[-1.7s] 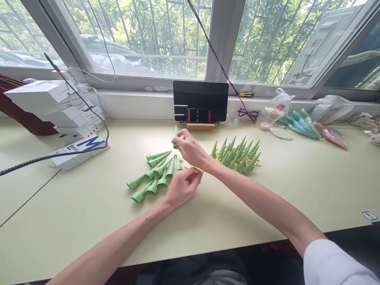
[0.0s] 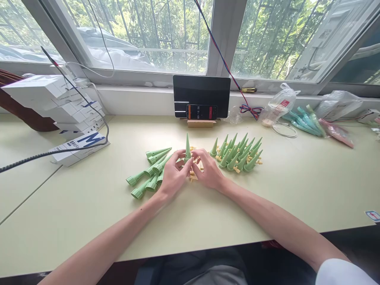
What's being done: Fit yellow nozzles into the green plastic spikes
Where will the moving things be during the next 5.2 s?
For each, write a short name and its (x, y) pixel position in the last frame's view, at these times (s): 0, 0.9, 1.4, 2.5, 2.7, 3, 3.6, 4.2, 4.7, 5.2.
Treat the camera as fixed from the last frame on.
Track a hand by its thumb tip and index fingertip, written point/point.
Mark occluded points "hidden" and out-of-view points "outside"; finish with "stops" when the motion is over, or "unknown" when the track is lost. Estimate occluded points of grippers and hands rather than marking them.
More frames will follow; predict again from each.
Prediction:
right hand: (194, 163)/(189, 155) (197, 160)/(192, 154) (196, 160)/(190, 158) (194, 165)/(195, 167) (194, 163)/(195, 167) (195, 161)/(196, 167) (201, 155)/(196, 157) (197, 159)/(193, 160) (198, 159)/(195, 163) (197, 159)/(195, 163)

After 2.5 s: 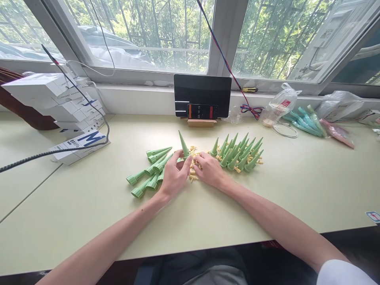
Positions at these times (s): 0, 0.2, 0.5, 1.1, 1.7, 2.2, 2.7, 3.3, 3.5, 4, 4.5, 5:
green plastic spike: (184, 146) (185, 146) (185, 146) (186, 147) (185, 148) (185, 149) (186, 150) (187, 151) (188, 151) (188, 150) (192, 152) (193, 154)
left hand: (195, 158)/(192, 153) (195, 158)/(194, 153) (196, 158)/(193, 155) (196, 158)/(193, 156) (196, 159)/(191, 157) (195, 160)/(191, 158) (195, 161)/(191, 157) (196, 163)/(192, 158) (197, 162)/(193, 159) (197, 162)/(193, 157) (198, 164)/(196, 159) (198, 166)/(195, 159)
right hand: (194, 164)/(195, 166) (194, 163)/(196, 166) (195, 160)/(196, 166) (202, 155)/(197, 156) (198, 158)/(194, 159) (198, 158)/(195, 162) (198, 158)/(195, 163) (197, 159)/(199, 167) (198, 159)/(195, 161) (194, 162)/(194, 159) (194, 161)/(196, 165) (198, 158)/(203, 168)

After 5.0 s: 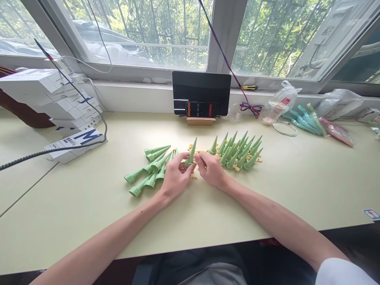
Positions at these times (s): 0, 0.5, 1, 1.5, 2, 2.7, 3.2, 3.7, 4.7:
left hand: (196, 164)/(194, 158) (194, 163)/(193, 155) (197, 166)/(198, 151) (197, 167)/(197, 151) (200, 168)/(196, 154) (200, 168)/(196, 158) stops
right hand: (197, 157)/(202, 166) (197, 156)/(200, 165) (198, 156)/(194, 157) (196, 158)/(190, 154) (195, 158)/(191, 154) (197, 158)/(192, 155) (196, 158)/(194, 162) (194, 159)/(197, 169) (195, 160)/(203, 169)

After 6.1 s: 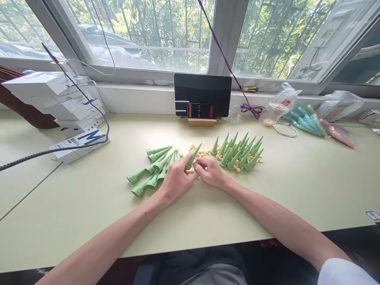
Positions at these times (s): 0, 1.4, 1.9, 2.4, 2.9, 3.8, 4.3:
right hand: (194, 164)/(204, 172) (191, 160)/(198, 172) (192, 161)/(200, 172) (192, 158)/(198, 172) (191, 160)/(196, 173) (193, 159)/(198, 172) (193, 160)/(200, 173)

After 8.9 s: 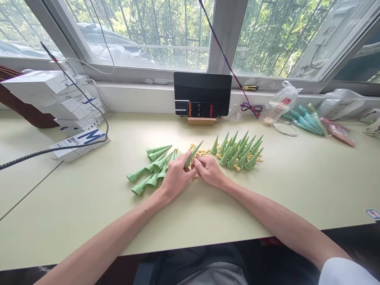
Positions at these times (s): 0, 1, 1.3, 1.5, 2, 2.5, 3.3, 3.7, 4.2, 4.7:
right hand: (193, 160)/(199, 172) (194, 160)/(198, 172) (194, 160)/(198, 172) (194, 158)/(197, 172) (193, 161)/(199, 171) (190, 164)/(196, 171) (199, 151)/(202, 162) (201, 150)/(203, 162) (203, 149)/(203, 158) (202, 150)/(203, 158)

